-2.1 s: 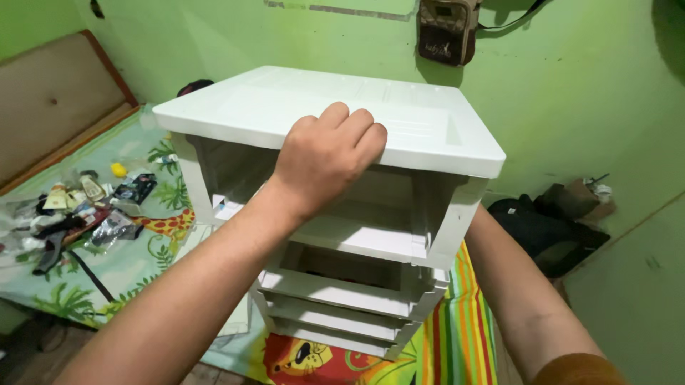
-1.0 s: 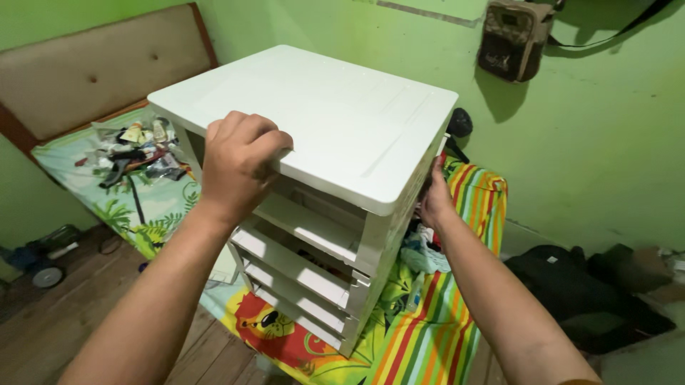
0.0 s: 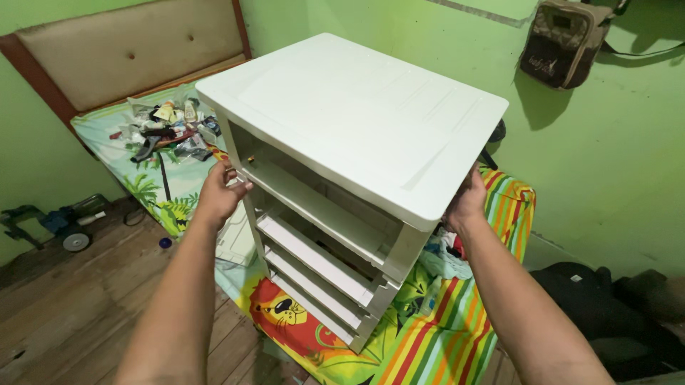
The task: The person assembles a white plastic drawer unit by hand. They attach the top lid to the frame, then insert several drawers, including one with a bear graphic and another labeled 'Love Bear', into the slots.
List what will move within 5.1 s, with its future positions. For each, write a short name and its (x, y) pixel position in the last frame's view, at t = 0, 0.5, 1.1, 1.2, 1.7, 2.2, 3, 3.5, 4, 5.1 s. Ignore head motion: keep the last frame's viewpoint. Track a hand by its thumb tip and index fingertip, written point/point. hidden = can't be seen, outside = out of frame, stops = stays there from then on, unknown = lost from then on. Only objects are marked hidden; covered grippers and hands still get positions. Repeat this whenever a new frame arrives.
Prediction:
white plastic drawer unit frame with lid: (342, 192) (344, 191) (343, 192) (344, 192) (347, 192) (326, 186) (314, 180) (315, 185) (319, 178) (332, 186)
left hand: (249, 182)/(241, 162) (247, 180)/(242, 162) (246, 178)/(240, 164) (242, 175)/(240, 162) (246, 168)/(241, 161) (231, 165)/(224, 157) (220, 158)/(222, 158) (222, 163)/(204, 155) (369, 230)/(365, 207) (375, 221)/(370, 208)
right hand: (478, 164)/(449, 155) (469, 168)/(446, 162) (465, 170)/(449, 168) (464, 169)/(448, 167) (439, 156)/(425, 156) (453, 176)/(448, 176) (448, 191)/(439, 187) (458, 182)/(435, 184) (457, 182)/(436, 185) (430, 213)/(427, 196)

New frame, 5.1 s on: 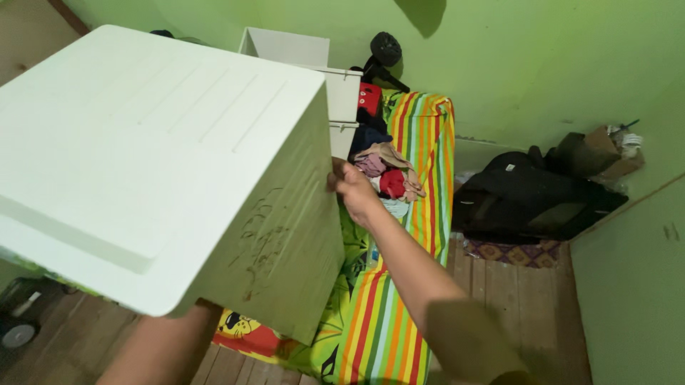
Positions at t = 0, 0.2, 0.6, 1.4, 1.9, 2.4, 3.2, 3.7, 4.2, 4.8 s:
white plastic drawer unit frame with lid: (203, 192) (202, 190) (190, 203) (177, 223) (239, 230) (39, 258) (163, 208) (181, 227) (225, 223) (255, 232)
left hand: (265, 213)/(257, 200) (270, 210)/(263, 198) (289, 188)/(282, 181) (212, 223)/(213, 223) (148, 227)/(140, 211) (118, 226)/(112, 209) (239, 122)/(270, 126) (238, 142)/(258, 146) (216, 142)/(242, 141) (236, 157)/(257, 153)
right hand: (329, 176)/(323, 159) (353, 141)/(336, 138) (328, 23)/outside (269, 95)/(275, 48) (139, 112)/outside outside/(3, 104) outside/(33, 105) (110, 149)/(129, 69) (106, 87)/(144, 35) (135, 23)/(195, 20)

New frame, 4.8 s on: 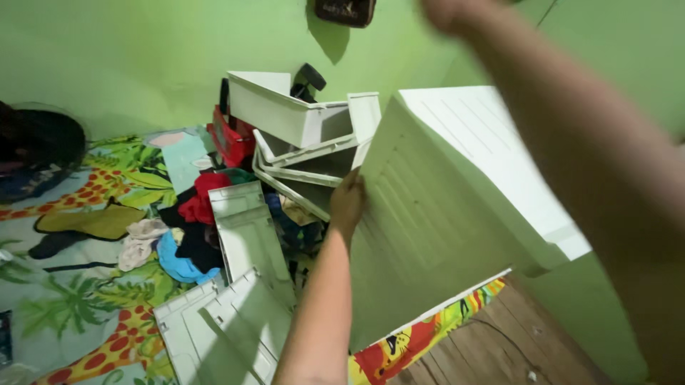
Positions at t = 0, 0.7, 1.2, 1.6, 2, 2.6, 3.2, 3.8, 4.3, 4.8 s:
white plastic drawer unit frame with lid: (449, 209) (435, 205) (497, 202) (486, 206) (471, 187) (407, 196) (400, 199) (462, 205) stops
left hand: (358, 176)/(359, 169) (350, 161)/(351, 159) (355, 137)/(357, 131) (461, 52)/(412, 41) (428, 121)/(386, 79) (271, 171)/(233, 145) (296, 257)/(295, 247) (345, 97)/(275, 73) (461, 125)/(388, 91) (304, 217)/(282, 215)
right hand: (370, 54)/(384, 44) (487, 64)/(502, 41) (448, 169)/(448, 108) (601, 86)/(603, 59) (568, 98)/(550, 72) (616, 121)/(554, 119) (492, 189)/(461, 196) (642, 57)/(582, 52) (559, 102)/(545, 69) (571, 144)/(514, 145)

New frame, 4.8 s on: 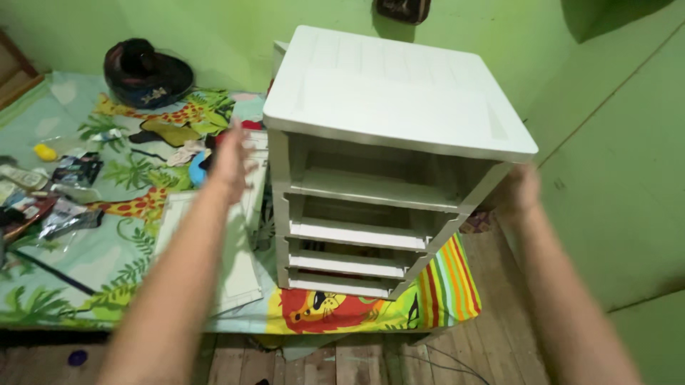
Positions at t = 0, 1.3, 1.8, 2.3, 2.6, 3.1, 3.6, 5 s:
white plastic drawer unit frame with lid: (380, 171) (399, 168) (405, 162) (424, 158) (404, 141) (293, 77) (112, 85) (73, 151)
left hand: (236, 123)/(248, 134) (283, 209)/(300, 210) (284, 206)/(295, 210) (297, 202)/(317, 209) (274, 200)/(294, 203) (144, 139)/(184, 127) outside (58, 244)/(37, 246)
right hand: (524, 153)/(485, 149) (468, 216)/(450, 211) (469, 207)/(453, 201) (474, 201)/(453, 205) (479, 191)/(457, 190) (421, 107)/(380, 104) (276, 89)/(250, 93) (224, 161)/(228, 161)

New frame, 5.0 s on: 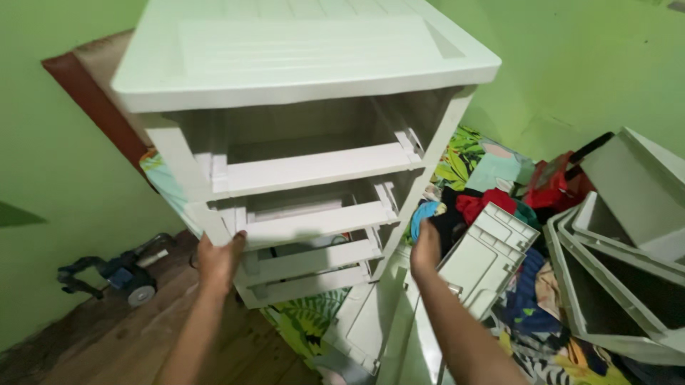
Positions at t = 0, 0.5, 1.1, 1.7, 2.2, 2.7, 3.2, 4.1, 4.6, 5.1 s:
white plastic drawer unit frame with lid: (305, 155) (280, 144) (299, 156) (262, 173) (265, 187) (280, 202) (278, 212) (278, 184) (298, 171) (327, 179)
stack of flat white drawer front panels: (396, 326) (394, 330) (401, 295) (385, 287) (392, 295) (441, 307) (470, 329) (509, 377) stops
left hand: (243, 236)/(232, 226) (219, 216)/(207, 203) (248, 226)/(183, 228) (359, 291)/(355, 247) (361, 313)/(349, 255) (345, 324)/(337, 275) (344, 319)/(333, 274) (349, 259)/(322, 235) (392, 253)/(364, 226) (388, 252)/(365, 231)
right hand: (425, 227)/(428, 225) (427, 320)/(437, 317) (404, 307)/(430, 301) (368, 332)/(382, 341) (391, 344)/(405, 338) (454, 366)/(470, 358) outside (422, 267)/(444, 232) (420, 202)/(426, 186) (430, 200)/(437, 187)

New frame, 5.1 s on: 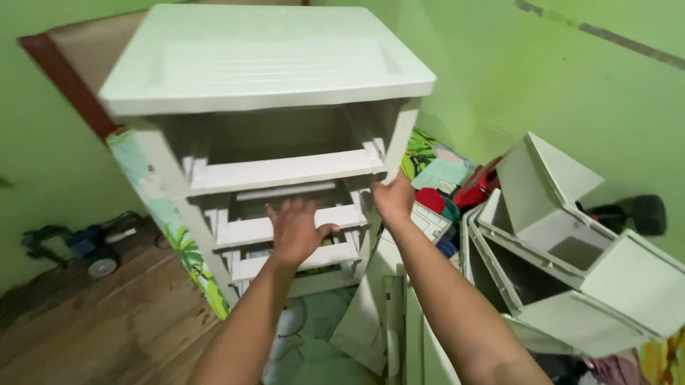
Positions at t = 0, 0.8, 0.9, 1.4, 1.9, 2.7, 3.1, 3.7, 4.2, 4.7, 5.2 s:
white plastic drawer unit frame with lid: (278, 155) (272, 150) (268, 142) (276, 160) (286, 167) (360, 208) stops
white plastic drawer bin: (557, 203) (557, 203) (557, 203) (557, 203) (557, 203) (557, 203) (557, 203) (595, 211) (580, 213) (657, 130) (549, 198)
left hand: (333, 227)/(314, 207) (198, 207)/(186, 197) (196, 206)/(183, 195) (201, 221)/(188, 208) (224, 210)/(193, 196) (357, 230)/(332, 184) (535, 295)/(539, 235) (564, 244)/(586, 218) (558, 195)/(547, 195) (557, 115)/(560, 110) (390, 201)/(402, 195)
right hand: (375, 182)/(383, 171) (366, 176)/(364, 164) (366, 174)/(363, 163) (360, 178)/(361, 169) (365, 181)/(365, 172) (438, 212)/(483, 188) (615, 284)/outside (594, 287)/(655, 253) (593, 291)/(652, 253) outside outside/(646, 225)

